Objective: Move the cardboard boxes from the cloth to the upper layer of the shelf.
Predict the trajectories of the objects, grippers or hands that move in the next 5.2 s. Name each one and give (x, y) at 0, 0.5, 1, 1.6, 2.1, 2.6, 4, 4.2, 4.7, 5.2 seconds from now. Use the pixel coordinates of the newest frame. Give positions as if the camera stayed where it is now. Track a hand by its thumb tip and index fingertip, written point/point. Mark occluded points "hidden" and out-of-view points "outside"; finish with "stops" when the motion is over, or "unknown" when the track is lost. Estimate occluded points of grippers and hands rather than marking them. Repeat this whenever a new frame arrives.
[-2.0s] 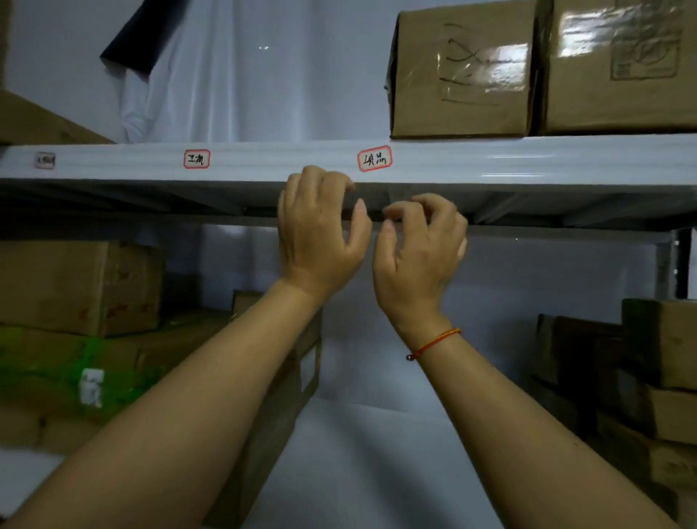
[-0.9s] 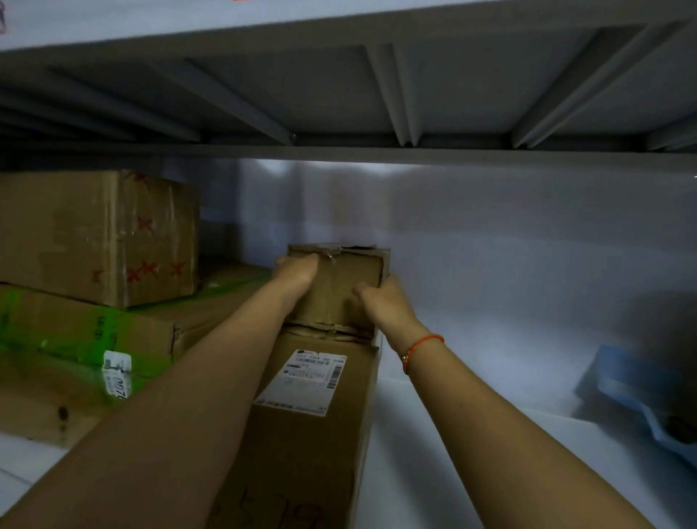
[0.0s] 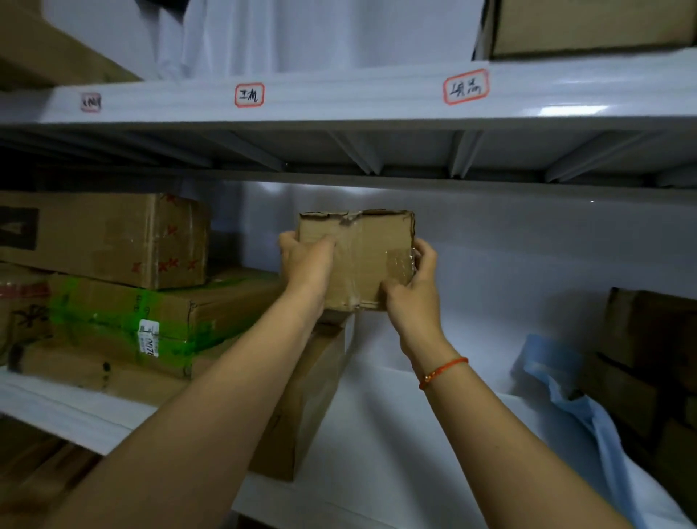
taped cardboard box with torn edges: (356, 261) (628, 253) hidden hidden outside outside outside stops
cardboard box marked 5579: (300, 398) (300, 398) (300, 398) (300, 398) (300, 398) (300, 398) (280, 397) (295, 388) (206, 319) outside
left hand: (329, 235)/(309, 233) (379, 205)/(299, 172) unknown
right hand: (385, 279)/(408, 236) (504, 273)/(541, 209) outside outside outside (430, 53)/(455, 24) (284, 406)/(324, 377) (306, 404)/(349, 358) (251, 380)/(356, 225) outside

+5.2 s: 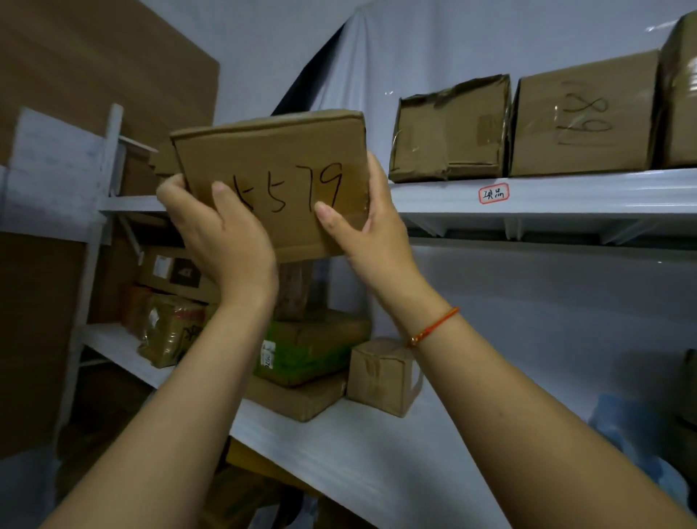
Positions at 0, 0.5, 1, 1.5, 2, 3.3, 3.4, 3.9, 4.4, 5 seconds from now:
cardboard box marked 5579: (278, 188) (309, 141) (342, 140) (353, 153) stops
small crumpled box with brown tape: (384, 376) (384, 376) (384, 376) (384, 376) (384, 376) (416, 350) (415, 342) (286, 285) (210, 197) (219, 133)
left hand: (214, 186)/(203, 181) (262, 136)/(256, 127) (318, 145)/(313, 137) (333, 180)/(319, 164) (366, 281)/(359, 271) (397, 311)/(379, 301) (392, 303)/(372, 290) (244, 247)/(231, 245) (148, 161)/(137, 161) (175, 111)/(172, 107)
right hand: (316, 202)/(363, 145) (335, 160)/(365, 117) (345, 181)/(358, 165) (356, 209)/(362, 199) (384, 291)/(390, 282) (429, 344)/(453, 316) (430, 338)/(456, 305) (322, 289)/(363, 228) (234, 198)/(269, 138) (243, 132)/(252, 81)

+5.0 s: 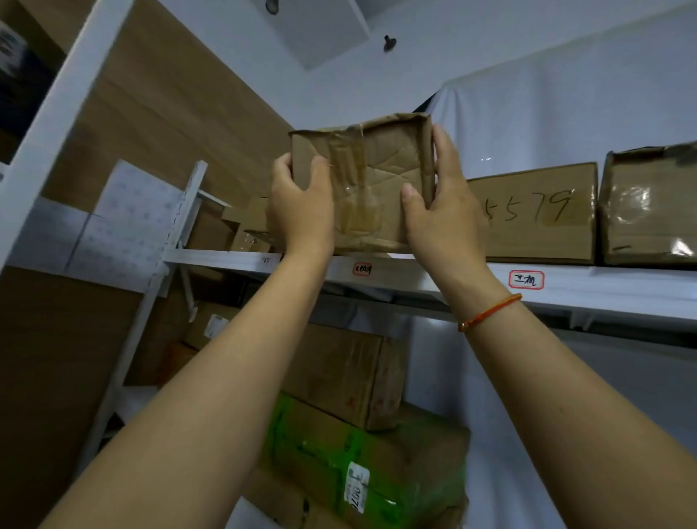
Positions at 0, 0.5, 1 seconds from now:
small crumpled box with brown tape: (363, 185) (381, 200) (403, 222)
left hand: (318, 155)/(308, 151) (359, 204)/(348, 192) (395, 236)/(384, 220)
right hand: (406, 184)/(435, 117) (403, 211)/(409, 177) (414, 242)/(425, 256)

